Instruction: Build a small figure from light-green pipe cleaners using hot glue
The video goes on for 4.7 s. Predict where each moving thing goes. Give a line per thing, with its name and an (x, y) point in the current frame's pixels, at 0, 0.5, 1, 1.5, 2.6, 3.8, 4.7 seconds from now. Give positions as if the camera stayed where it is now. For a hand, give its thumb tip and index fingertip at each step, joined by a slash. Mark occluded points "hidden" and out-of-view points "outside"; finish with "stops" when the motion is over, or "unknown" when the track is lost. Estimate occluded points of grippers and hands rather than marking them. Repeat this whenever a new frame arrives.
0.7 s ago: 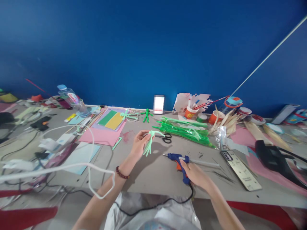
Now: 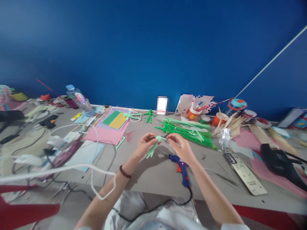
left hand: (158, 140)/(156, 137) (159, 141)/(158, 139) (160, 142)/(159, 140) (161, 143)/(159, 141) (161, 142)/(158, 141) (160, 141)/(157, 141) (161, 144)/(160, 145)
right hand: (170, 140)/(168, 139) (168, 141)/(166, 142) (169, 141)/(166, 142) (168, 143)/(166, 143) (167, 144)/(163, 144) (166, 145)/(163, 144) (164, 145)/(165, 148)

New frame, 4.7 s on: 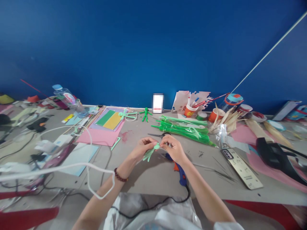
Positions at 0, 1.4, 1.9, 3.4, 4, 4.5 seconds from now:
light-green pipe cleaner figure: (153, 149) (155, 144) (156, 145) (159, 143) (154, 149) (154, 151)
right hand: (160, 144)/(161, 147) (162, 143)/(158, 139) (160, 144)/(158, 140) (160, 144)/(160, 141) (160, 144)/(158, 142) (160, 146)/(161, 145)

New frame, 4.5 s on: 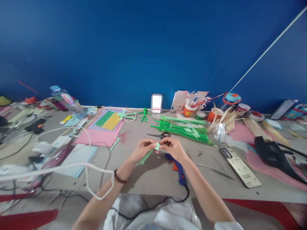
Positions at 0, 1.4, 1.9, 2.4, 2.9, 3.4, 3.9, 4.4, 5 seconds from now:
light-green pipe cleaner figure: (153, 151) (156, 144) (154, 145) (153, 149) (152, 152) (153, 150) (156, 146) (158, 141) (158, 148)
left hand: (156, 145)/(158, 145) (158, 146)/(159, 139) (158, 145)/(157, 142) (158, 145)/(160, 144) (158, 143)/(159, 151) (156, 146)/(161, 146) (159, 149)/(159, 140) (158, 144)/(157, 139) (159, 144)/(160, 136)
right hand: (159, 146)/(160, 145) (161, 142)/(159, 139) (161, 143)/(157, 140) (160, 144)/(156, 140) (160, 146)/(156, 141) (160, 144)/(157, 142) (160, 143)/(157, 140) (161, 142)/(159, 137) (165, 139)/(160, 137)

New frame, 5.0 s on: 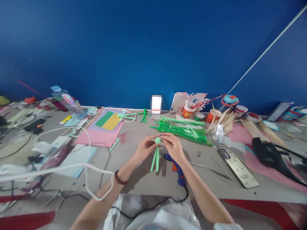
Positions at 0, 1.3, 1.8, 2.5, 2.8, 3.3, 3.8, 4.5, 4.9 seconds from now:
light-green pipe cleaner figure: (157, 149) (154, 145) (157, 149) (157, 149) (157, 149) (154, 147) (149, 143) (152, 146) (154, 148)
blue hot glue gun: (177, 166) (185, 156) (180, 151) (179, 151) (177, 154) (186, 153) (181, 158) (174, 166) (174, 166)
left hand: (158, 145)/(159, 137) (154, 140)/(154, 134) (157, 145)/(157, 137) (157, 146)/(158, 138) (157, 146)/(157, 139) (155, 142)/(155, 135) (151, 138)/(152, 132) (154, 142)/(156, 135) (157, 145)/(159, 138)
right hand: (164, 139)/(159, 138) (184, 163)/(182, 165) (176, 159)/(173, 157) (174, 158)/(175, 165) (173, 161)/(172, 161) (186, 155)/(180, 164) unknown

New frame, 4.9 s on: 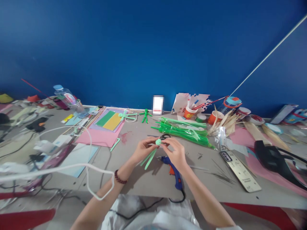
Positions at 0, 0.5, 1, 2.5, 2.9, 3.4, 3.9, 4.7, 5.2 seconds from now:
light-green pipe cleaner figure: (155, 149) (156, 148) (154, 148) (160, 145) (160, 146) (161, 146) (162, 147) (161, 148) (160, 149)
left hand: (158, 146)/(160, 139) (158, 147)/(160, 139) (158, 144)/(158, 141) (157, 147)/(159, 147) (158, 148)/(159, 148) (160, 147)/(163, 150) (159, 148)/(163, 149) (161, 146)/(161, 151) (160, 146)/(158, 152)

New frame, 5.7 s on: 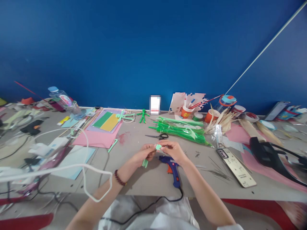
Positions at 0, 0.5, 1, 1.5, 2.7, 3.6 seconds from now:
light-green pipe cleaner figure: (156, 149) (157, 147) (156, 146) (156, 148) (151, 145) (150, 146)
left hand: (157, 146)/(154, 152) (157, 145)/(159, 152) (157, 145)/(159, 152) (156, 144)/(157, 151) (154, 141)/(152, 149) (152, 139)/(150, 147)

